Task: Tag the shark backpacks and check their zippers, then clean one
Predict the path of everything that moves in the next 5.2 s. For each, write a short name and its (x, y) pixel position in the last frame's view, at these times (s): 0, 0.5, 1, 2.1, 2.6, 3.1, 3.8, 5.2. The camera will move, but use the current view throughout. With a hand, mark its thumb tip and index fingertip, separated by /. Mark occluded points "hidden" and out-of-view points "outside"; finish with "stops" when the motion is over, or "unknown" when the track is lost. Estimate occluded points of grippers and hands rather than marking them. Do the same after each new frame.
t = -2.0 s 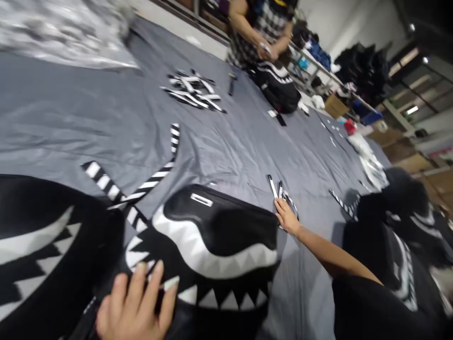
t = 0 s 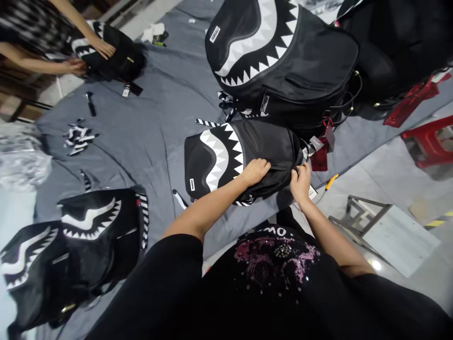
black shark-mouth backpack: (242, 161) (217, 186) (210, 188) (210, 182) (210, 180) stops
left hand: (266, 169)/(269, 167) (240, 160)/(242, 166) (236, 161)/(235, 169) (238, 164)/(238, 168) (236, 163)/(236, 167) (236, 169)/(236, 169) (233, 173)/(235, 175) (234, 173)/(235, 175)
right hand: (294, 172)/(293, 169) (261, 141)/(259, 137) (249, 177)/(246, 172) (239, 180)/(237, 177) (241, 176)/(243, 173) (250, 177)/(246, 180) (240, 174)/(241, 178) (241, 175)/(240, 176)

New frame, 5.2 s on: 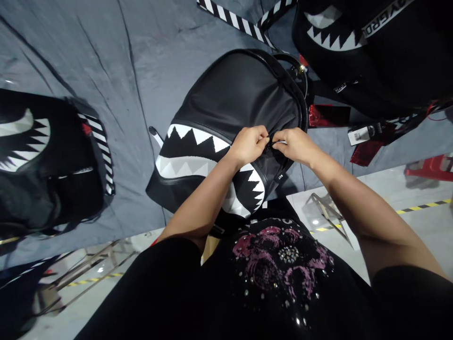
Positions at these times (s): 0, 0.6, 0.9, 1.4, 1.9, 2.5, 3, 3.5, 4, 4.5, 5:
black shark-mouth backpack: (225, 134) (224, 133) (225, 132) (229, 126) (229, 125) (226, 123) (226, 123) (225, 124) (227, 126) (227, 125) (221, 130)
white-wrapped black zipper pull: (281, 143) (281, 144) (274, 145) (276, 143) (273, 145) (270, 144) (272, 148) (273, 147) (270, 150) (276, 144) (276, 148)
left hand: (267, 140)/(267, 143) (267, 139)/(267, 141) (265, 140)/(266, 140) (263, 140)/(265, 139) (262, 141)/(262, 143) (261, 142)/(263, 143) (259, 142)/(263, 143) (259, 142)/(261, 142) (261, 142)/(263, 140) (260, 146)/(261, 142) (259, 145)/(261, 146)
right hand: (275, 145)/(271, 145) (273, 149)/(270, 148) (271, 148)/(269, 151) (271, 144)/(269, 146) (270, 147)/(269, 145) (268, 147)/(267, 147) (267, 150)/(263, 149) (268, 148)/(265, 144) (264, 147)/(265, 147) (271, 146)/(270, 140) (274, 150)/(266, 148)

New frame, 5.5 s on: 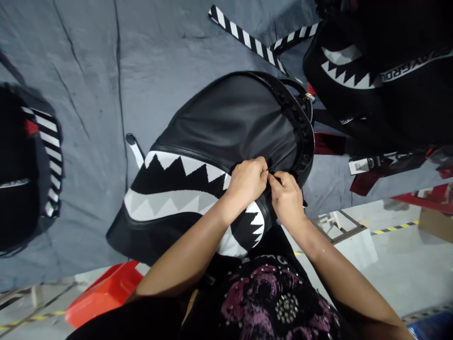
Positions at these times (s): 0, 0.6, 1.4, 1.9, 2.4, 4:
black shark-mouth backpack: (212, 165) (213, 164) (210, 167) (211, 164) (216, 155) (225, 145)
white-wrapped black zipper pull: (277, 178) (272, 179) (271, 173) (277, 174) (282, 169) (300, 151)
left hand: (264, 171)/(267, 174) (263, 171)/(266, 175) (264, 171)/(265, 174) (263, 170)/(264, 173) (265, 170)/(265, 173) (275, 157)/(285, 143)
right hand: (276, 183)/(267, 176) (272, 185)/(263, 177) (273, 176)/(267, 177) (275, 172)/(270, 171) (276, 166)/(274, 167) (293, 151)/(287, 148)

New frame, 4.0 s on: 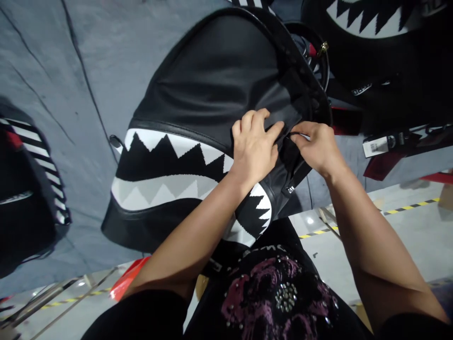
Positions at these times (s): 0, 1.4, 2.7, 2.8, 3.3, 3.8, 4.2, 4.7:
black shark-mouth backpack: (216, 137) (120, 69) outside (405, 96) (225, 185) (225, 185) (225, 185) (218, 175)
white-wrapped black zipper pull: hidden hidden (132, 230) (132, 230) (100, 224) (88, 212) (23, 229) (387, 108)
left hand: (271, 146)/(282, 128) outside/(31, 95) (310, 213)/(274, 205) (296, 251)/(274, 232) (104, 229)/(115, 222) (82, 201)/(93, 208) unknown
right hand: (293, 137)/(286, 134) outside unknown

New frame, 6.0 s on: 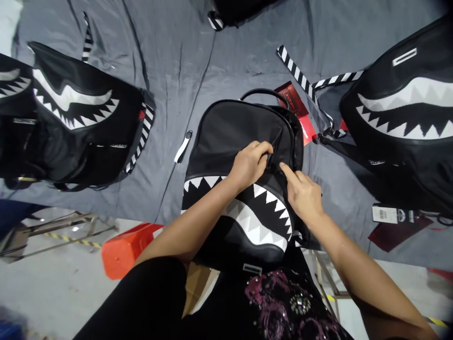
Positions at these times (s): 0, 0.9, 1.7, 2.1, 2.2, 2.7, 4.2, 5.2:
black shark-mouth backpack: (241, 184) (241, 181) (239, 174) (240, 174) (240, 172) (239, 170) (241, 163) (241, 185)
left hand: (264, 157)/(273, 155) (264, 166)/(267, 165) (267, 164)/(267, 166) (268, 165)/(266, 167) (268, 165)/(267, 167) (259, 160)/(261, 160) (265, 150)/(265, 155) (262, 152)/(266, 156)
right hand: (293, 180)/(282, 165) (272, 165)/(275, 163) (276, 164)/(275, 165) (276, 165)/(277, 160) (275, 164)/(276, 162) (271, 166)/(271, 168) (276, 153)/(276, 155) (279, 164)/(276, 164)

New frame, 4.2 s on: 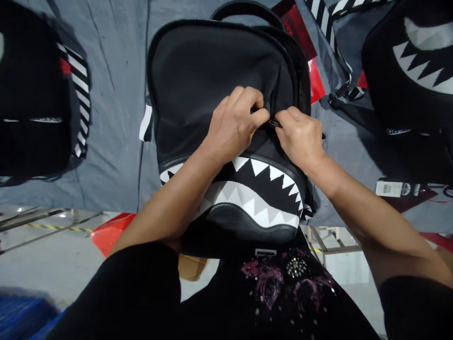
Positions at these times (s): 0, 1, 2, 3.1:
black shark-mouth backpack: (230, 137) (225, 160) (223, 159) (223, 152)
white-wrapped black zipper pull: (275, 123) (276, 132) (274, 133) (276, 116)
left hand: (263, 117)/(262, 124) (259, 120)/(264, 127) (257, 125)/(263, 132) (254, 123)/(260, 129)
right hand: (277, 121)/(277, 124) (282, 136)/(278, 137) (277, 144)/(268, 144) (271, 117)/(270, 119)

